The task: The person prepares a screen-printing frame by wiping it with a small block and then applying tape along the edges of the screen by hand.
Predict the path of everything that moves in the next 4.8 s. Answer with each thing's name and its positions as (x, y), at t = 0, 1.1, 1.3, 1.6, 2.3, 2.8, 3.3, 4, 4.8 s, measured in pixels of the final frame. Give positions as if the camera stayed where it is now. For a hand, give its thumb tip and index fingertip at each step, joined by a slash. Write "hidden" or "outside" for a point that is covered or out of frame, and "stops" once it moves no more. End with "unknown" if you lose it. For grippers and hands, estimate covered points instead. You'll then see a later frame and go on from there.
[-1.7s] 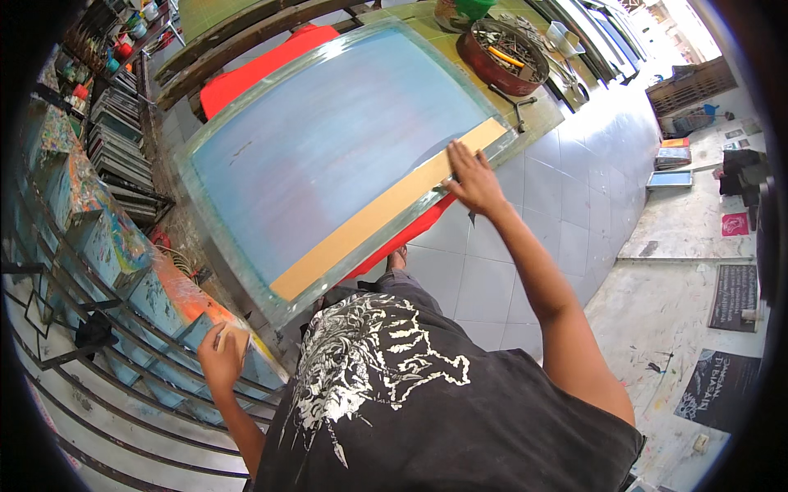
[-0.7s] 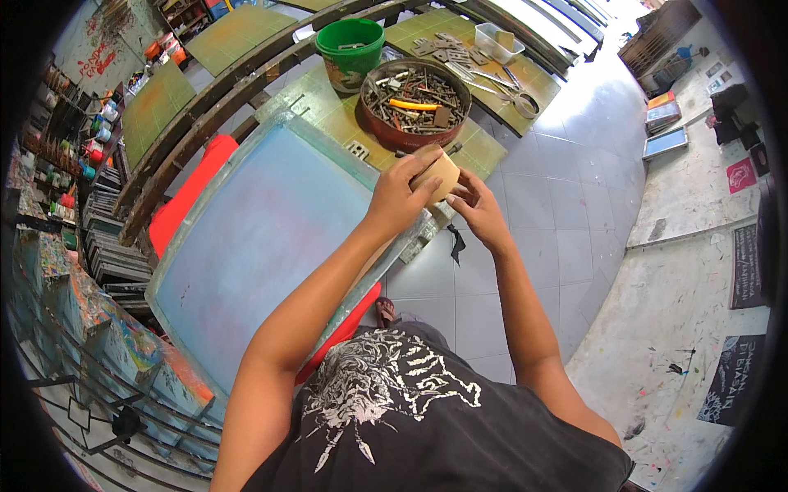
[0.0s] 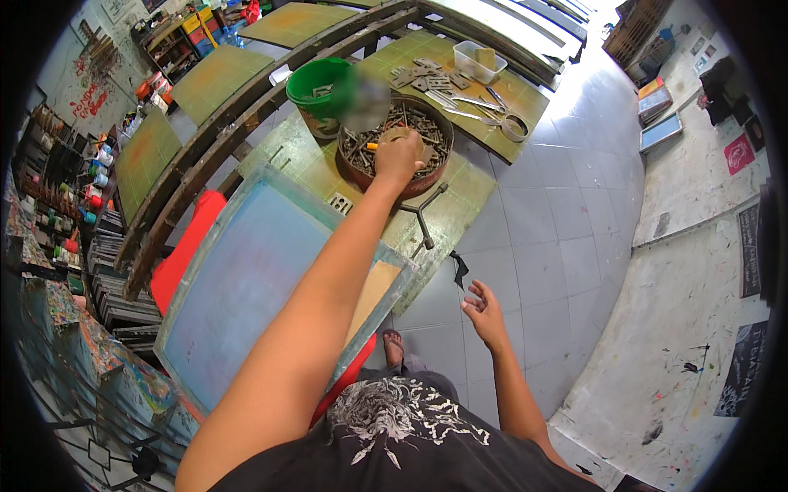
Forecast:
blue mesh screen-printing frame: (259, 283) (272, 307) (267, 309) (205, 311) (117, 271) (101, 346) (196, 411) (247, 385) (278, 294)
roll of brown tape: (419, 154) (397, 153) stops
strip of brown tape: (372, 295) (351, 333) (348, 338) (310, 368) (85, 337) hidden hidden (139, 347) (204, 235)
left hand: (422, 165)/(413, 140) (224, 430)/(244, 435) (219, 436)/(239, 439) (161, 463)/(170, 455) unknown
right hand: (460, 306)/(473, 281) (332, 191)/(345, 192) (332, 190)/(340, 191) (340, 203)/(331, 198) (307, 438)/(287, 410) outside outside/(405, 449) (394, 415)/(361, 396) (410, 293)/(383, 299)

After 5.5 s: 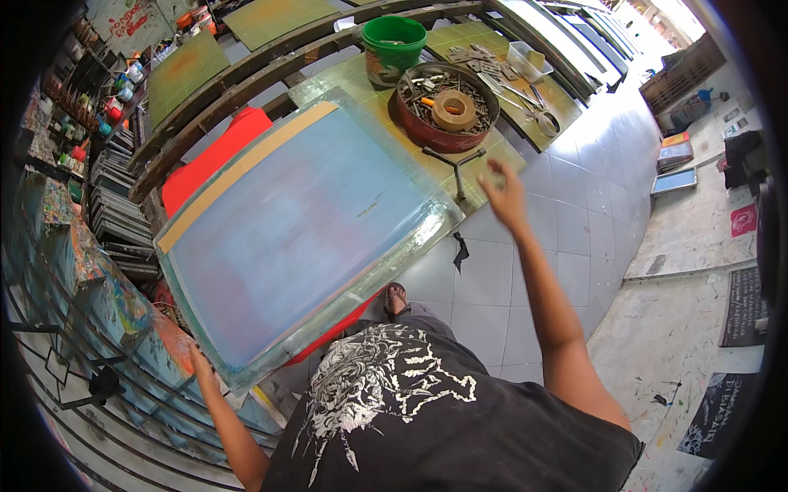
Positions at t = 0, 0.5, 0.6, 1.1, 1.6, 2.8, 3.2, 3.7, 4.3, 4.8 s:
roll of brown tape: (453, 111) (451, 108) (448, 101) (367, 245) (353, 284) (229, 403) (213, 406) (219, 383) (226, 378) (227, 379)
strip of brown tape: hidden hidden hidden hidden hidden (335, 325) (312, 338) (323, 306) (329, 301) (329, 300)
left hand: (189, 338)/(194, 338) (236, 301)/(221, 287) (255, 289)/(236, 270) (381, 283)/(357, 247) (373, 319)/(342, 291) (253, 407)/(246, 397) (229, 404)/(216, 397) (234, 379)/(215, 378) (240, 373)/(221, 373) (242, 373)/(222, 372)
right hand: (477, 182)/(488, 161) (471, 124)/(459, 114) (469, 120)/(459, 109) (398, 247)/(363, 219) (380, 270)/(365, 246) (466, 195)/(465, 182) (453, 216)/(452, 205) (441, 207)/(444, 195) stops

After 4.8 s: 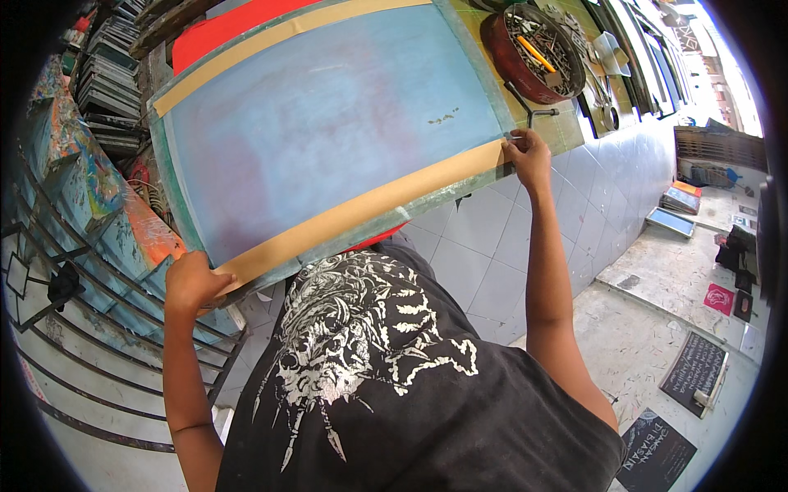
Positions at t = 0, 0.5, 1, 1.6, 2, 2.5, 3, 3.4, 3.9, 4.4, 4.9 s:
roll of brown tape: (209, 285) (212, 285) (212, 285) (212, 285) (212, 285) (202, 299) (187, 305) (191, 301) (197, 289) (195, 287) (193, 284)
strip of brown tape: (363, 207) (365, 206) (360, 207) (361, 206) (364, 204) (354, 209) (343, 218) (350, 214) (357, 209) (365, 205) (371, 203)
left hand: (229, 280)/(203, 276) (229, 279)/(203, 277) (229, 280)/(203, 276) (229, 279)/(204, 276) (229, 279)/(204, 276) (220, 287)/(204, 277) (203, 304)/(199, 288) (205, 294)/(193, 287) (211, 284)/(199, 275) (221, 290)/(212, 280) (225, 299)/(219, 287)
right hand: (507, 144)/(512, 134) (508, 145)/(516, 135) (484, 164)/(502, 134) (463, 185)/(491, 134) (399, 218)/(425, 152) (353, 247)/(369, 177) unknown

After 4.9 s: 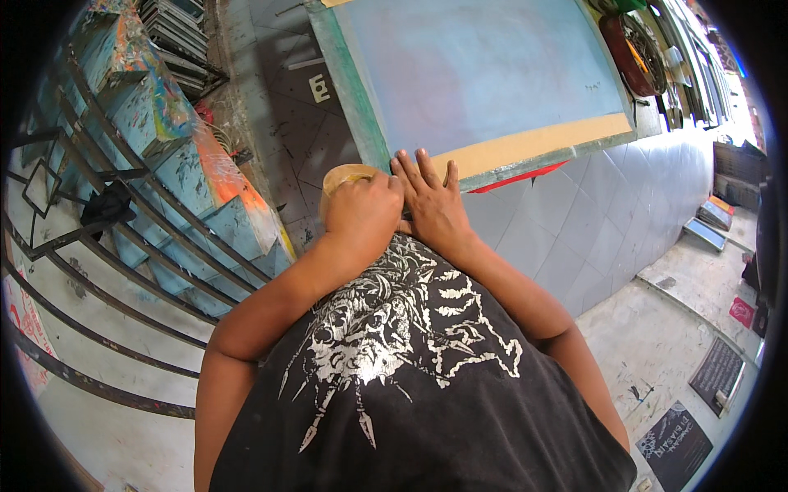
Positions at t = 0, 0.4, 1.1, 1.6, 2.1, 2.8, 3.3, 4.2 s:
roll of brown tape: (348, 187) (297, 217) (303, 232) (411, 182) (639, 145) (641, 130) (640, 128) (659, 118)
left hand: (392, 208)/(386, 193) (315, 229)/(306, 197) (311, 236)/(302, 214) (440, 179)/(425, 150) (655, 144)/(649, 126) (508, 40)/(484, 7) outside (471, 2)/outside
right hand: (387, 224)/(398, 163) (408, 205)/(436, 145) (536, 149)/(562, 119) (614, 135)/(632, 122) (642, 158)/(639, 127) (652, 123)/(645, 126) (653, 122)/(651, 123) outside

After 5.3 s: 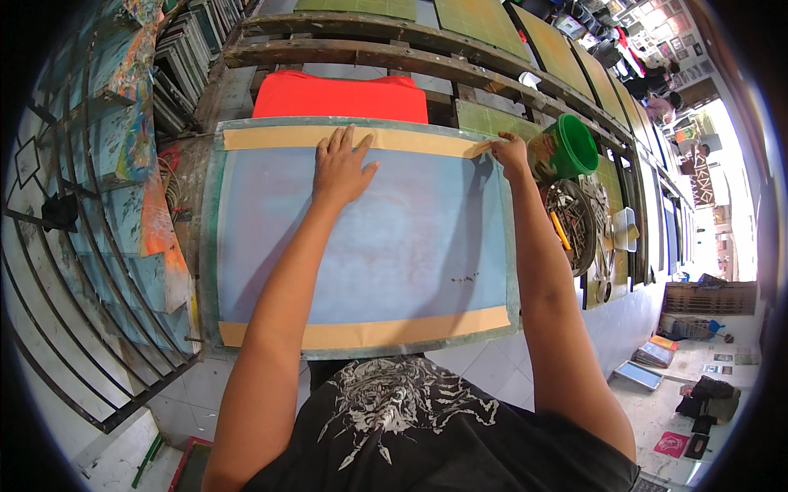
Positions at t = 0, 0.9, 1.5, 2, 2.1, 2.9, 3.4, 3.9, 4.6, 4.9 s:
right hand: (490, 142)/(498, 133) (498, 81)/(507, 66) (510, 122)/(519, 110) (491, 151)/(498, 142) (489, 154)/(496, 145) (537, 251)/(540, 238) (515, 312)/(518, 297) (540, 309)/(544, 298) (564, 249)/(565, 239) (584, 270)/(587, 264)

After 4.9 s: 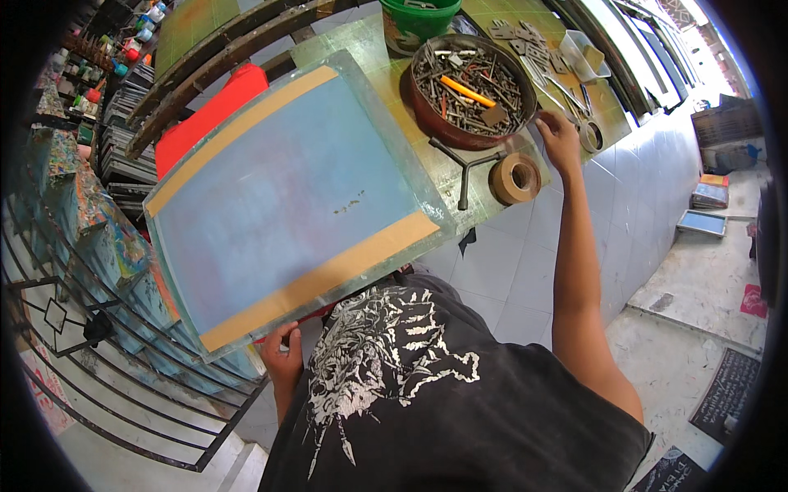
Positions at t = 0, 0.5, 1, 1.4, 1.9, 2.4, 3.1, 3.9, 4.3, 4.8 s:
small yellowish wiping block: (593, 58) (593, 58) (593, 58) (593, 58) (584, 61) (588, 53) (579, 54) (592, 28) (476, 129) (402, 190)
left hand: (295, 331)/(293, 325) (292, 297)/(284, 280) (259, 344)/(257, 337) (326, 378)/(329, 378) (389, 358)/(391, 359) (407, 355)/(408, 354) (435, 366)/(436, 364) (432, 359)/(432, 357) (428, 351)/(428, 348) (447, 360)/(448, 358)
right hand: (537, 121)/(540, 112) (522, 208)/(526, 195) (581, 112)/(581, 111) (602, 83)/(610, 64) (587, 68)/(583, 49) (591, 53)/(585, 48) (575, 49)/(570, 51) (584, 28)/(590, 26) (486, 143)/(463, 112) (424, 191)/(402, 186)

